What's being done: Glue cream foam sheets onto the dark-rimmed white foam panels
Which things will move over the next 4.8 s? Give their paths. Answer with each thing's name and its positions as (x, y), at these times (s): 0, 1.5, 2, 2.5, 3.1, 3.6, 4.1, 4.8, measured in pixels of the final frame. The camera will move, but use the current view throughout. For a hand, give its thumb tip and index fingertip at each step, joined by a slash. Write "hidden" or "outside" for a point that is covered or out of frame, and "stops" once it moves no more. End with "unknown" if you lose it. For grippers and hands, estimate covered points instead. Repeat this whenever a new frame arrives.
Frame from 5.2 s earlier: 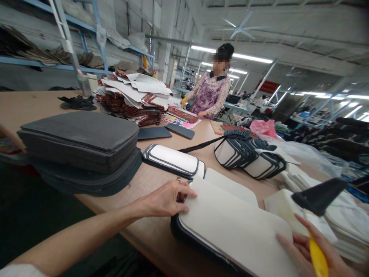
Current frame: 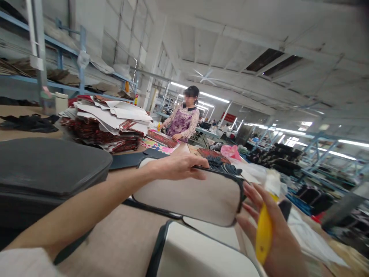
yellow-handled glue brush: hidden outside outside outside (263, 214) (208, 196) (208, 203) (253, 223)
cream foam sheet: (187, 195) (149, 189) stops
dark-rimmed white foam panel: (189, 195) (148, 191) stops

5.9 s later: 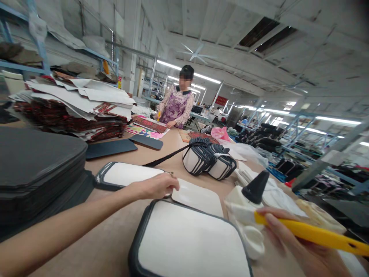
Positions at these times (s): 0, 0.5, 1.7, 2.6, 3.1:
yellow-handled glue brush: (297, 229) (226, 198) (285, 243) (261, 254) (258, 244)
cream foam sheet: (197, 198) (200, 197) (215, 246) (201, 249) (190, 239)
left hand: (171, 197)/(177, 200) (174, 199)/(176, 197) (167, 212)/(174, 206) (148, 255)/(166, 215) (149, 232)/(163, 208)
right hand: (262, 222)/(256, 213) (218, 196)/(215, 197) (257, 235)/(260, 214) (241, 244)/(248, 222) (240, 238)/(242, 217)

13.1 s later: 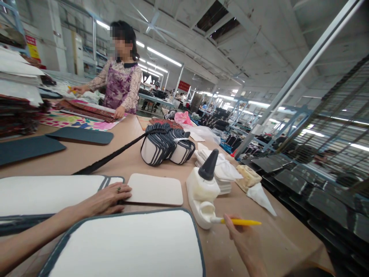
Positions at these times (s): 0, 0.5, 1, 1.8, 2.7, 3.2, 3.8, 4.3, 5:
yellow-handled glue brush: (235, 222) (236, 242) (186, 172) (179, 171) (163, 170) (172, 178) (214, 173) (112, 232) outside
cream foam sheet: (155, 189) (155, 189) (155, 189) (155, 189) (155, 189) (154, 185) (134, 146) (61, 178) (72, 195)
left hand: (129, 200)/(131, 199) (124, 207)/(126, 203) (124, 206)/(123, 205) (122, 204)/(124, 203) (125, 206)/(127, 200) (126, 188)/(127, 191) (111, 131)/(122, 133) outside/(57, 216) outside/(50, 227)
right hand: (225, 214)/(225, 222) (228, 238)/(222, 236) (180, 172)/(178, 172) (176, 174)/(177, 175) (160, 171)/(160, 175) (165, 183)/(163, 176) (209, 170)/(203, 165) (72, 246)/(91, 245) outside

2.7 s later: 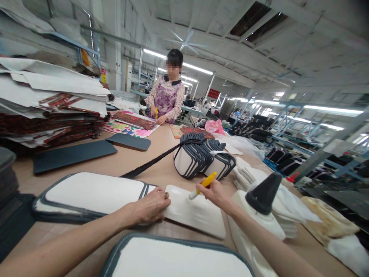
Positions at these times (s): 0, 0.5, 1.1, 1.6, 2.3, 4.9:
yellow-handled glue brush: (203, 185) (216, 200) (336, 232) outside hidden outside
cream foam sheet: (194, 211) (192, 202) (177, 159) (110, 192) (117, 216) outside
left hand: (163, 219)/(165, 212) (164, 199)/(165, 202) (160, 140)/(168, 142) outside/(115, 226) outside/(110, 237) outside/(135, 276)
right hand: (200, 187)/(199, 191) (209, 204)/(203, 194) (331, 229)/(296, 207) outside unknown

